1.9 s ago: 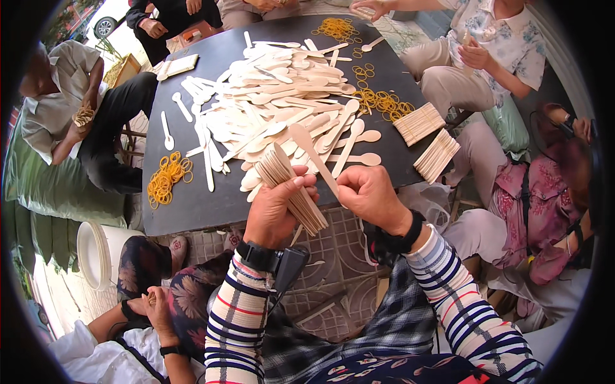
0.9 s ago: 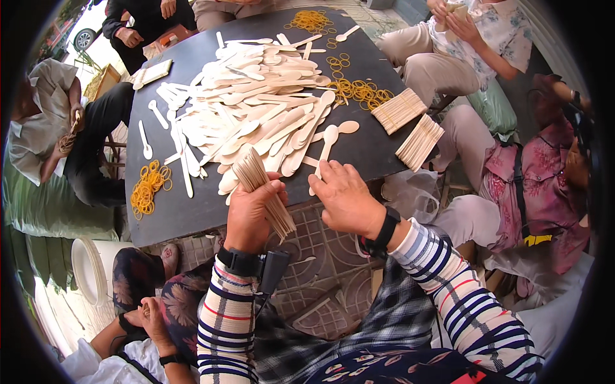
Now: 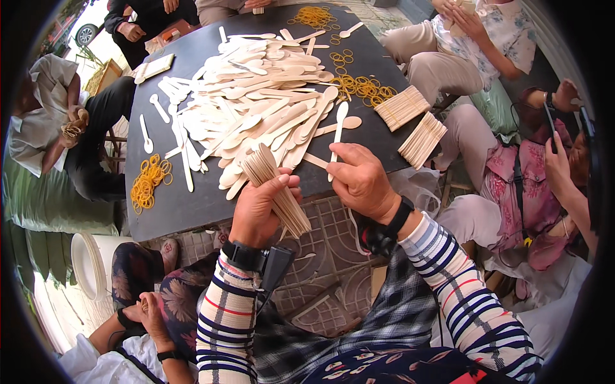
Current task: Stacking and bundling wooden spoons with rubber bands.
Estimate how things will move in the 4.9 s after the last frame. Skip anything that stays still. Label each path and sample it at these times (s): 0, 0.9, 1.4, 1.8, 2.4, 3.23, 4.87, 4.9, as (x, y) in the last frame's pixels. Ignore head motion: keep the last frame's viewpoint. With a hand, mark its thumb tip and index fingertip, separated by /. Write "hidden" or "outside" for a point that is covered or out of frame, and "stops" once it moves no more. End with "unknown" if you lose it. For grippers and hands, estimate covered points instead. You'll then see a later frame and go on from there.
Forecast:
stack of wooden spoons: (276, 189) (268, 188) (259, 185) (266, 184) (286, 181) (275, 190) (267, 183) (267, 183)
wooden spoon: (318, 162) (330, 167) (342, 149) (330, 186) hidden hidden hidden hidden
wooden spoon: (334, 127) (334, 127) (334, 127) (334, 127) (334, 127) (299, 132) hidden hidden
left hand: (285, 176)/(286, 171) (280, 175)/(279, 170) (267, 170)/(267, 165) (278, 176)/(279, 168) (297, 191)/(296, 186) (283, 175)/(282, 172) (270, 166)/(277, 160) (269, 166)/(276, 160)
right hand: (336, 174)/(334, 170) (355, 180)/(356, 175) (377, 149)/(376, 151) (364, 169)/(361, 171) (334, 153)/(329, 145) (332, 139)/(334, 140) (325, 177)/(323, 180) (325, 179)/(322, 182)

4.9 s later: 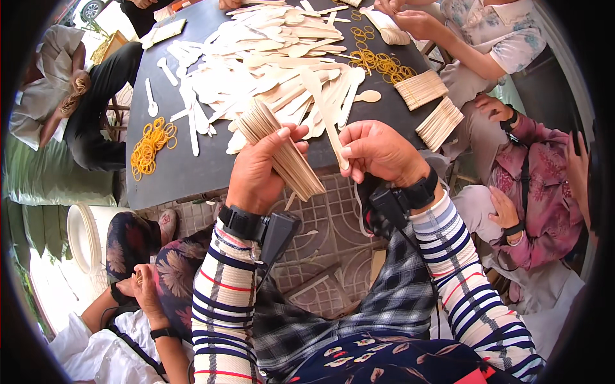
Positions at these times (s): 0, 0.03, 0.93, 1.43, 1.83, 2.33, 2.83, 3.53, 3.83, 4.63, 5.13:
stack of wooden spoons: (280, 149) (280, 149) (297, 159) (304, 171) (286, 168) (285, 163) (287, 151) (283, 150) (281, 150) (326, 162) (207, 146)
wooden spoon: hidden hidden (354, 87) (354, 87) (350, 96) (351, 94) (305, 152) hidden hidden hidden hidden
wooden spoon: hidden hidden hidden hidden hidden (343, 101) (343, 101) (345, 91) (346, 83) hidden hidden
left hand: (284, 131)/(291, 126) (284, 130)/(291, 126) (318, 165)/(320, 153) (323, 170)/(324, 160) (303, 158)/(302, 150) (298, 149)/(299, 143) (294, 139)/(299, 129) unknown
right hand: (343, 147)/(339, 151) (342, 149)/(338, 152) (333, 142)/(324, 121) (337, 131)/(334, 114) (346, 106)/(356, 111) (355, 112)/(357, 119) (315, 163)/(318, 170) (342, 118)/(351, 119) (361, 111)/(363, 116) (347, 139)/(339, 146) (324, 90)/(313, 83)

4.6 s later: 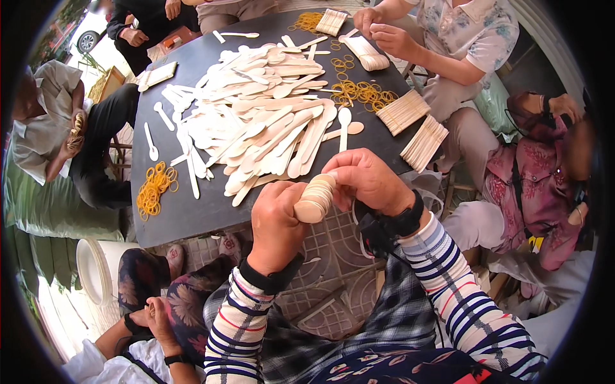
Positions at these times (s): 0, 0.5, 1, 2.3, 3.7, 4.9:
stack of wooden spoons: (315, 199) (207, 192) (196, 194) (184, 191) (238, 180) (302, 215)
wooden spoon: hidden (284, 137) (307, 111) hidden hidden hidden
left hand: (310, 206)/(309, 187) (208, 177)/(209, 167) (203, 179)/(198, 170) (184, 174)/(185, 165) (257, 181)/(257, 169) (316, 245)/(320, 229)
right hand: (331, 177)/(325, 184) (312, 126)/(300, 121) (327, 122)/(332, 123) (298, 276)/(295, 268) (339, 174)/(334, 173) (273, 153)/(262, 149)

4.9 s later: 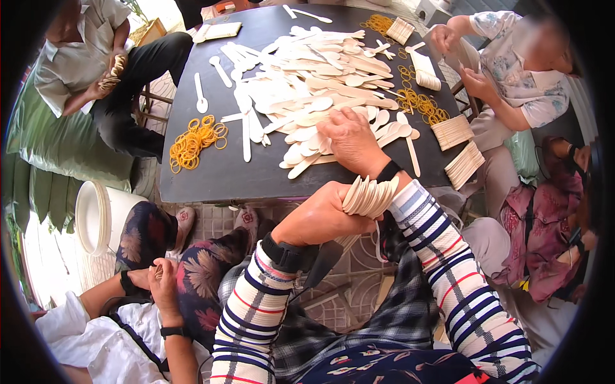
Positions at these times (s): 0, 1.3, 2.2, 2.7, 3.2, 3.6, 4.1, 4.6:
stack of wooden spoons: (368, 200) (415, 259) (384, 218) (320, 179) (312, 168) (307, 170) (306, 176) (319, 180)
wooden spoon: (315, 118) (318, 220) hidden hidden hidden hidden hidden hidden
wooden spoon: hidden hidden hidden (358, 131) (334, 165) (351, 160) (339, 181) (339, 183)
left hand: (376, 231)/(382, 216) (405, 286)/(417, 273) (396, 248)/(404, 232) (330, 162)/(333, 156) (316, 153)/(313, 137) (318, 153)/(314, 142) (317, 151)/(312, 141) (326, 157)/(327, 152)
right hand: (333, 136)/(322, 129) (326, 223)/(326, 226) (380, 124)/(378, 126) (389, 156)/(387, 158) (368, 190)/(365, 191) (369, 188)/(365, 192) (365, 206)/(361, 206) (373, 204)/(371, 206)

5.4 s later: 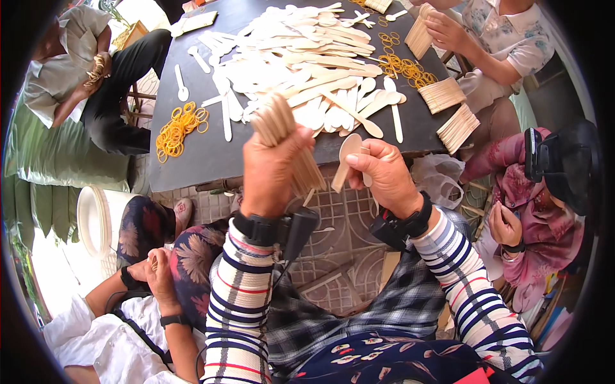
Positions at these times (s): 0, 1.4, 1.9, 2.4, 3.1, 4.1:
stack of wooden spoons: (287, 144) (260, 133) (284, 137) (346, 175) (327, 166) (315, 153)
wooden spoon: (354, 114) (389, 119) (356, 163) (358, 165) hidden hidden
left hand: (307, 131)/(301, 129) (277, 117)/(272, 112) (305, 128)/(303, 122) (367, 177)/(365, 162) (344, 162)/(341, 154) (328, 142)/(326, 138)
right hand: (350, 155)/(352, 166) (400, 117)/(395, 121) (399, 140)/(394, 138) (372, 139)/(364, 135) (402, 110)/(395, 99) (397, 108)/(396, 112)

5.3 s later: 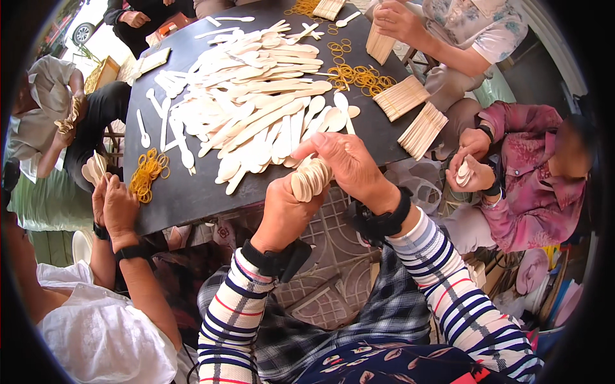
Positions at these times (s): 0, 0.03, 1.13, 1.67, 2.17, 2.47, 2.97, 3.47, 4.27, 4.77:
stack of wooden spoons: (310, 180) (310, 179) (273, 180) (276, 178) (259, 178) (262, 179) (297, 177) (303, 181) (274, 176) (268, 177)
wooden spoon: hidden hidden (343, 118) (293, 175) hidden hidden hidden hidden hidden hidden
wooden spoon: hidden hidden (322, 149) (322, 149) (322, 149) (320, 159) (325, 159) (326, 168) (281, 159) (287, 175)
left hand: (324, 190)/(326, 184) (325, 192)/(327, 185) (279, 164)/(283, 159) (280, 165)/(283, 153) (272, 164)/(269, 156) (275, 166)/(272, 158) (310, 182)/(308, 176) (316, 182)/(315, 181) (286, 167)/(293, 154) (280, 171)/(279, 154)
right hand: (318, 133)/(303, 155) (316, 135)/(302, 158) (356, 131)/(355, 138) (308, 182)/(302, 188) (347, 151)/(339, 145) (343, 162)/(333, 150) (332, 182)/(345, 187) (319, 181)/(319, 198) (318, 178)/(313, 181) (306, 189)/(307, 201)

